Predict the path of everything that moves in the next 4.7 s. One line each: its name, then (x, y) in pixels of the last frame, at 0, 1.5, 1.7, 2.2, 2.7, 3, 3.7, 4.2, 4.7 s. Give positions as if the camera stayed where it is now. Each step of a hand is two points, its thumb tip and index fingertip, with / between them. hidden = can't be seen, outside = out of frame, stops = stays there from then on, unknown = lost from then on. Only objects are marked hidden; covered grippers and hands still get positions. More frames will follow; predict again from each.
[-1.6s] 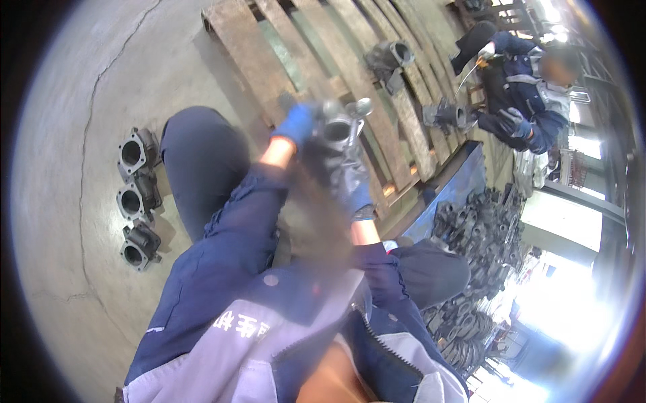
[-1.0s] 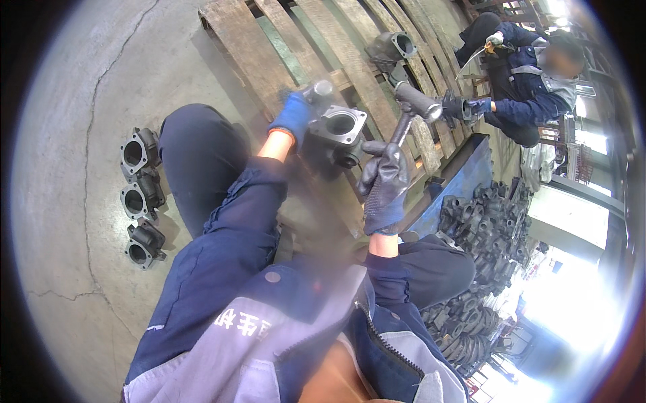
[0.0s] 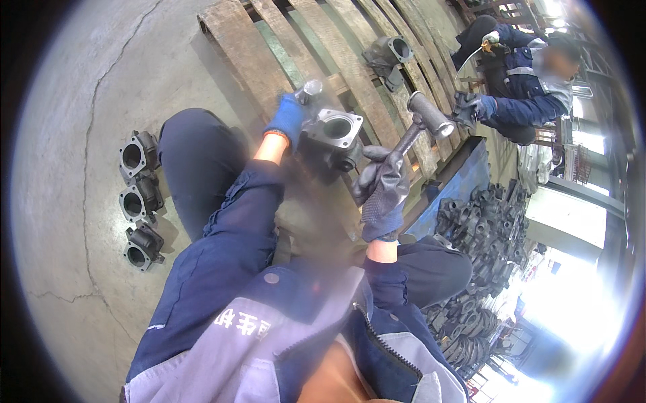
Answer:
steel hammer: (418, 128) (382, 108) (401, 90) (409, 91) (404, 96) (390, 111) (389, 109) (352, 108) (371, 143)
steel punch: (308, 92) (307, 94) (311, 98) (313, 98) (319, 101) (304, 91) (314, 99) (310, 98) (352, 124)
left hand: (307, 92)/(318, 92) (311, 93)/(318, 94) (305, 91)/(318, 93) (315, 99)/(323, 94) (316, 99)/(322, 98) (305, 90)/(314, 92) (314, 97)/(323, 92) (308, 93)/(317, 89) (341, 130)/(349, 118)
right hand: (384, 156)/(367, 155) (367, 149)/(350, 156) (383, 145)/(358, 145) (391, 138)/(360, 143) (366, 143)/(350, 136) (375, 146)/(351, 152) (378, 141)/(350, 147) (339, 139)/(333, 139) (345, 172)/(346, 167)

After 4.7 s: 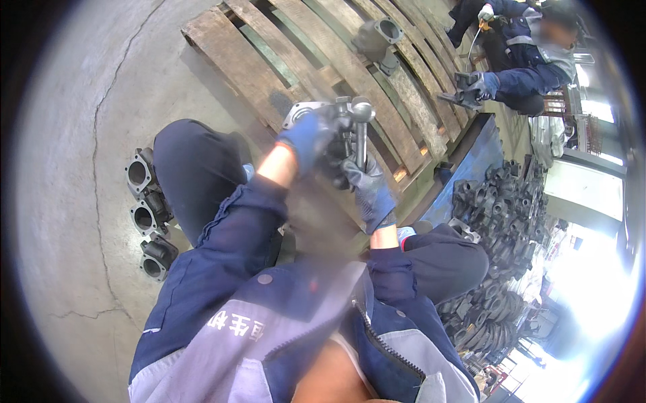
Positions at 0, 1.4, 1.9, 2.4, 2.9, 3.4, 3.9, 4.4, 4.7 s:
steel hammer: (361, 129) (366, 170) stops
steel punch: (342, 113) (382, 179) (374, 184) stops
dark flanged metal casting: (321, 139) (336, 135) (332, 141) (376, 107) (413, 64) stops
left hand: (336, 121)/(343, 108) (322, 127)/(320, 106) (313, 136)/(315, 123) (346, 81)/(345, 76) (371, 81)/(367, 68) (373, 93)/(375, 91) (346, 116)/(345, 114) (311, 101)/(310, 98) (320, 106)/(318, 104)
right hand: (344, 163)/(345, 158) (346, 176)/(350, 182) (346, 143)/(334, 140) (404, 104)/(391, 103) (428, 58)/(424, 56) (413, 153)/(413, 151) (478, 252)/(478, 252) (426, 258)/(428, 263) (424, 258)/(425, 262)

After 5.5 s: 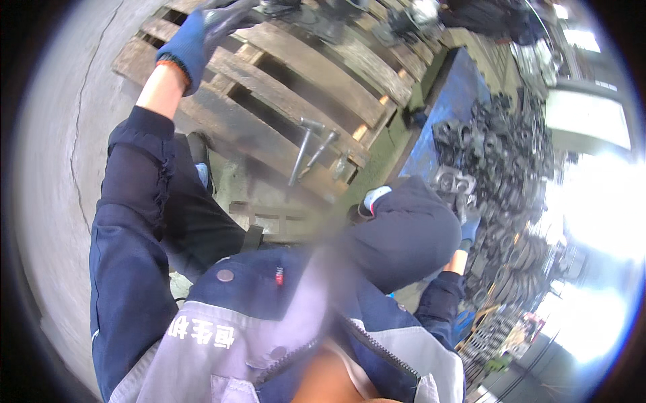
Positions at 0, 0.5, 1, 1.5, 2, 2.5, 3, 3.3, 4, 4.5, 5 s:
dark flanged metal casting: (353, 161) (282, 107) (261, 133) (265, 141) (269, 140) (319, 109) (319, 118) (330, 120) (349, 122) (354, 121) (350, 125)
left hand: (241, 11)/(259, 3) (212, 6)/(223, 2) (218, 114)/(216, 115) (232, 146)/(230, 145) (237, 121)/(237, 130) (273, 94)/(278, 81) (284, 111)/(291, 97) (296, 103)/(300, 109) (303, 104)/(290, 117) (304, 94)/(299, 111) (321, 106)/(308, 122)
right hand: (458, 196)/(451, 196) (290, 123)/(292, 114) (270, 129)/(272, 132) (286, 150)/(289, 147) (302, 144)/(301, 141) (357, 129)/(354, 121) (358, 125)/(358, 126) (371, 128)/(356, 126) (383, 143)/(385, 132) (380, 146)/(393, 130) (390, 143)/(394, 136)

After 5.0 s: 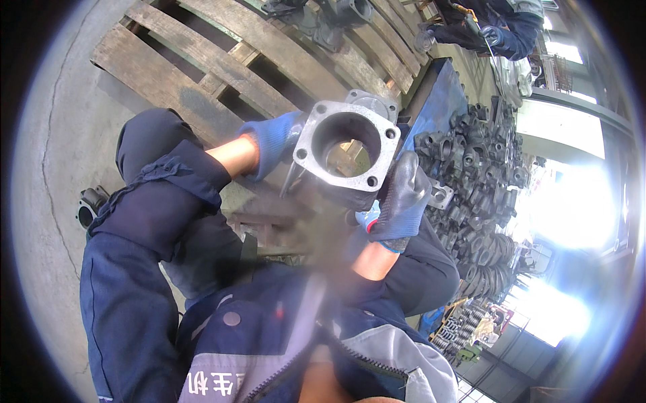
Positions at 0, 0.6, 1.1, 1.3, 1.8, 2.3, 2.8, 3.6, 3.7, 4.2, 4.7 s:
dark flanged metal casting: (350, 143) (359, 143) (357, 137) (357, 137) (356, 142) (343, 125) (326, 109) (291, 123) (296, 121) (292, 122) (258, 152)
left hand: (336, 130)/(315, 142) (336, 137)/(313, 144) (332, 101)/(311, 128) (325, 94)/(313, 114) (306, 86)/(312, 91) (272, 96)/(286, 88) (266, 112)/(282, 69) (262, 137)/(267, 115) (262, 125)/(268, 107) (255, 84)/(261, 100) (248, 103)/(251, 109)
right hand: (393, 167)/(395, 159) (400, 160)/(400, 158) (395, 151)/(398, 145) (396, 148)/(397, 142) (395, 151)/(390, 146) (423, 149)/(395, 134) (397, 153)/(374, 134) (306, 178)/(351, 143) (318, 170)/(353, 138) (343, 136)/(332, 129) (296, 152)/(295, 157)

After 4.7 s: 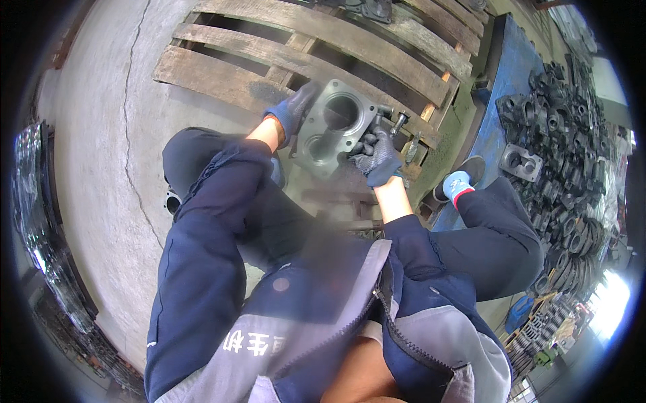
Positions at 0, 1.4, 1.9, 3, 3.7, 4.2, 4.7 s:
steel hammer: (382, 115) (374, 119) (401, 100) (372, 102) (364, 109) (372, 102) (360, 110)
dark flanged metal casting: (334, 129) (322, 128) (324, 123) (346, 112) (342, 119) stops
left hand: (312, 84)/(320, 90) (301, 147)/(288, 135) (341, 139)/(345, 114) (330, 125)/(329, 114) (327, 129)/(329, 109) stops
right hand: (372, 126)/(372, 130) (370, 123)/(374, 124) (400, 99)/(389, 95) (375, 126)/(366, 124) (363, 126)/(361, 136) (373, 117)/(365, 128) (363, 122)/(361, 137)

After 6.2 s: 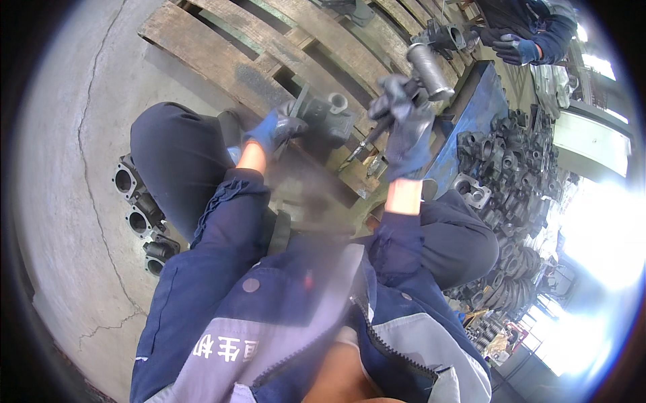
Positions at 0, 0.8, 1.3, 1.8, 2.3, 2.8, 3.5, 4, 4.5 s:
steel hammer: (416, 86) (356, 68) (364, 62) (388, 60) (357, 72) (384, 74) (345, 126) (356, 120) (356, 120)
dark flanged metal casting: (321, 121) (315, 118) (316, 117) (321, 117) (316, 116) (319, 119) (313, 124) (313, 123) (308, 113)
left hand: (306, 125)/(309, 109) (304, 121)/(307, 107) (303, 118)/(302, 109) (304, 129)/(306, 111) (305, 129)/(311, 107) (302, 127)/(307, 107) (290, 131)/(298, 109) (293, 135)/(297, 115) (288, 117)/(292, 106)
right hand: (397, 90)/(390, 88) (329, 53)/(327, 59) (332, 48)/(327, 60) (352, 50)/(343, 53) (329, 61)/(329, 67) (356, 61)/(351, 68) (340, 137)/(348, 130) (319, 121)/(341, 111) (346, 116)/(336, 114)

